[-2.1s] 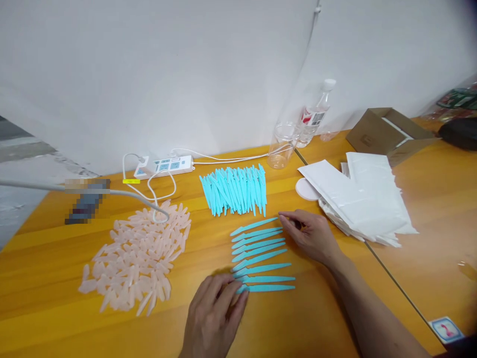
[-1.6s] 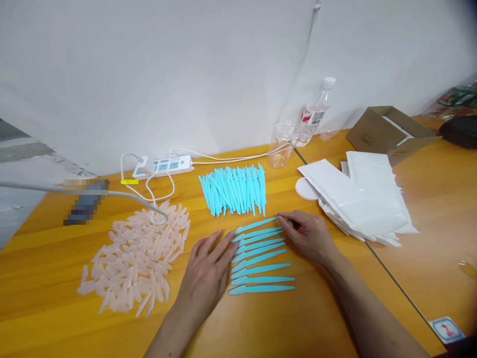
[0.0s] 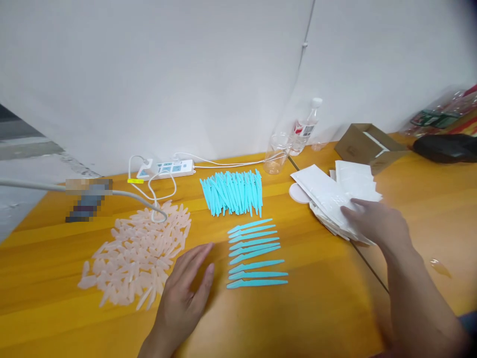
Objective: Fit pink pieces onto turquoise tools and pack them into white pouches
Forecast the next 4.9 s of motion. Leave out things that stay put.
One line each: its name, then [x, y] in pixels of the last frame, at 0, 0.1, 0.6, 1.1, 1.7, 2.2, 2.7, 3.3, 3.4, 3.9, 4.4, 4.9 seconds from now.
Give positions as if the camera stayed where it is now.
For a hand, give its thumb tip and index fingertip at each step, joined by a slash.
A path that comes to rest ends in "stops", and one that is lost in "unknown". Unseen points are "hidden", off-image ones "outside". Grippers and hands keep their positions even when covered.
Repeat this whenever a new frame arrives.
white padded pouch: hidden [325, 192] [308, 208] [301, 260] [302, 253] [301, 259] [303, 252] [289, 253] [288, 253] [287, 249] [281, 251] [283, 249]
white padded pouch: hidden hidden [308, 260] [375, 254] stops
capped turquoise tool: [251, 225] [251, 225] [251, 225] [251, 225] [251, 225] [283, 215] [290, 208] hidden hidden hidden hidden hidden
capped turquoise tool: [253, 231] [253, 231] [253, 231] [253, 231] [253, 231] [253, 231] [253, 231] [266, 222] [267, 222] [236, 223] hidden hidden
capped turquoise tool: [253, 236] [253, 236] [253, 236] [253, 236] [253, 236] [253, 236] [253, 236] [253, 236] [253, 236] [253, 236] [246, 239] [225, 217]
left hand: [208, 271]/[212, 248] [207, 274]/[209, 250] [296, 243]/[278, 214] [277, 235]/[277, 229] [260, 226]/[261, 229] [260, 223]/[260, 227] [242, 213]/[236, 205] [269, 228]/[271, 229] [263, 223]/[264, 224] [233, 211]/[221, 195] [258, 239]/[263, 234] [231, 218]/[223, 199]

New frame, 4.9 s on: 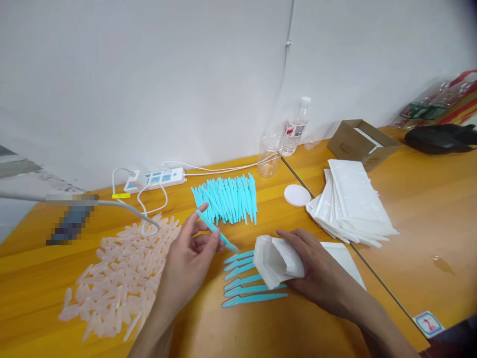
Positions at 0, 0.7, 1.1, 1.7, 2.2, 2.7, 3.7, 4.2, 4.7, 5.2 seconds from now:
white padded pouch: [281, 262] [285, 268] [307, 271] [301, 269] [299, 263] [304, 266] [301, 262] [300, 263] [295, 257] [293, 258]
capped turquoise tool: [217, 231] [271, 277] [278, 270] hidden hidden hidden hidden hidden hidden hidden
capped turquoise tool: [241, 256] [241, 256] [241, 256] [263, 251] [245, 242] [295, 269] hidden hidden hidden hidden
capped turquoise tool: [241, 263] [241, 263] [241, 263] [241, 263] [241, 263] [241, 263] [252, 244] [288, 264] hidden hidden
capped turquoise tool: [241, 270] [241, 270] [241, 270] [241, 270] [241, 270] [241, 270] [241, 270] [241, 270] [260, 252] [263, 247]
left hand: [222, 233]/[214, 211] [269, 273]/[276, 270] [257, 264]/[260, 260] [266, 253]/[269, 254] [240, 232]/[229, 209] [288, 263]/[293, 265] [237, 234]/[228, 216] [275, 258]/[281, 261] [253, 255]/[259, 253] [257, 246]/[256, 244]
right hand: [291, 273]/[276, 236] [278, 273]/[268, 239] [316, 293]/[301, 244] [310, 287]/[296, 245] [303, 277]/[297, 233] [299, 276]/[292, 236] [312, 277]/[299, 233] [309, 277]/[291, 238] [305, 270]/[289, 232] [299, 268]/[291, 230]

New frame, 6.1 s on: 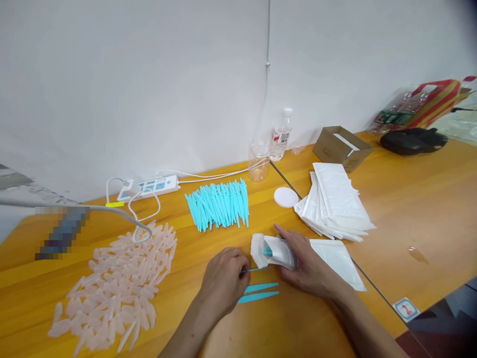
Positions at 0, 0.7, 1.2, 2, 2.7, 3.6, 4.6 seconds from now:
white padded pouch: [277, 253] [271, 257] [268, 258] [260, 259] [259, 255] [260, 257] [260, 260]
capped turquoise tool: [253, 270] [226, 244] [239, 246] [243, 259] hidden hidden hidden
capped turquoise tool: [257, 287] [257, 287] [257, 287] [257, 287] [245, 290] [244, 256] hidden
left hand: [242, 271]/[247, 273] [225, 239]/[204, 225] [238, 247]/[230, 237] [238, 273]/[244, 265] [234, 291]/[239, 293] [241, 256]/[243, 261] [241, 311]/[248, 312]
right hand: [286, 265]/[276, 227] [282, 271]/[268, 232] [278, 270]/[265, 231] [271, 270]/[257, 232] [269, 268]/[256, 231] [270, 270]/[256, 232] [270, 272]/[255, 234]

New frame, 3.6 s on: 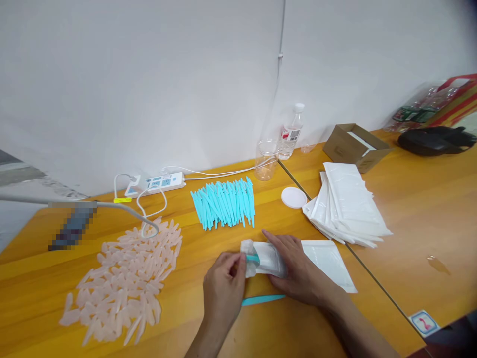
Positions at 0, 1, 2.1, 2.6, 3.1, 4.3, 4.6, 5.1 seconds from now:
white padded pouch: [267, 259] [267, 261] [269, 265] [272, 271] [321, 202] [293, 177] stops
white padded pouch: [327, 263] [327, 263] [327, 263] [327, 263] [369, 174] [344, 196] stops
capped turquoise tool: [260, 299] [264, 308] [256, 260] hidden hidden hidden hidden hidden
left hand: [247, 256]/[249, 261] [247, 312]/[254, 313] [249, 265]/[253, 261] [237, 270]/[240, 253] [178, 282]/[176, 256] [169, 279]/[173, 275] [177, 284]/[181, 276] [192, 284]/[200, 274]
right hand: [277, 272]/[264, 233] [277, 274]/[262, 234] [279, 276]/[263, 236] [280, 281]/[267, 238] [314, 194]/[308, 158] [230, 205]/[235, 206] [233, 205]/[236, 208] [233, 202]/[235, 204]

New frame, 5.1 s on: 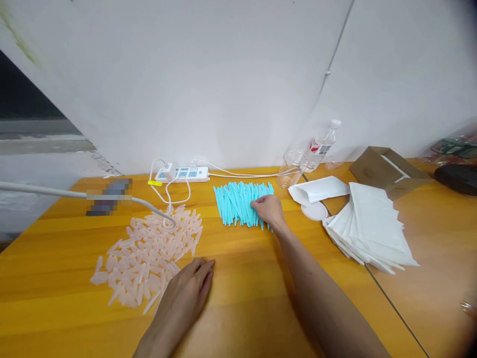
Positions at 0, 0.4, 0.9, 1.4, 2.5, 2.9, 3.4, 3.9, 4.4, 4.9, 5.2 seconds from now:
turquoise tool: hidden hidden [270, 218] [277, 217] [254, 255] [253, 252] [257, 252] stops
turquoise tool: hidden hidden hidden hidden hidden hidden [262, 218] [263, 215] [255, 248] stops
translucent pink cap: hidden hidden hidden [220, 269] [236, 267] [239, 262] stops
translucent pink cap: hidden hidden hidden hidden hidden hidden hidden hidden [206, 234] [221, 248] [227, 251]
left hand: [210, 272]/[216, 265] [212, 275]/[220, 266] [217, 277]/[224, 278] [216, 269]/[213, 271] [231, 271]/[234, 266] [234, 267]/[238, 258] [220, 265]/[222, 253] [195, 249]/[195, 244] [211, 237]/[211, 233] [223, 250]/[221, 242] [224, 253]/[227, 254]
right hand: [254, 203]/[255, 206] [254, 201]/[253, 202] [274, 210]/[278, 214] [279, 210]/[279, 214] [260, 260]/[259, 271] [261, 256]/[258, 256] [262, 209]/[264, 212] [266, 206]/[265, 210] [266, 245]/[267, 254] stops

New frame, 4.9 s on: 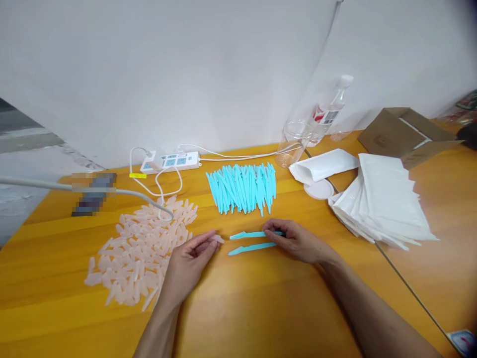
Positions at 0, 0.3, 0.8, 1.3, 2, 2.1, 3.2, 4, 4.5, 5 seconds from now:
turquoise tool: [254, 235] [254, 236] [253, 240] [252, 247] [251, 246] [251, 245] [250, 238] [255, 237] stops
turquoise tool: hidden hidden hidden hidden hidden hidden hidden [279, 201] [249, 261] [252, 258]
translucent pink cap: [218, 239] [224, 241] [236, 243] [237, 251] [236, 248] [236, 247] [236, 241] stops
left hand: [218, 242]/[217, 233] [220, 245]/[224, 245] [232, 247]/[236, 246] [235, 265]/[239, 257] [235, 261]/[240, 255] [235, 260]/[238, 257] [233, 253]/[236, 241] [189, 242]/[188, 240] [203, 246]/[208, 237] [208, 266]/[214, 264]
right hand: [266, 232]/[268, 241] [265, 233]/[267, 242] [263, 238]/[261, 245] [268, 252]/[267, 258] [264, 253]/[266, 258] [263, 253]/[264, 257] [259, 247]/[257, 245] [273, 192]/[276, 197] [260, 259]/[262, 272] [263, 256]/[266, 268]

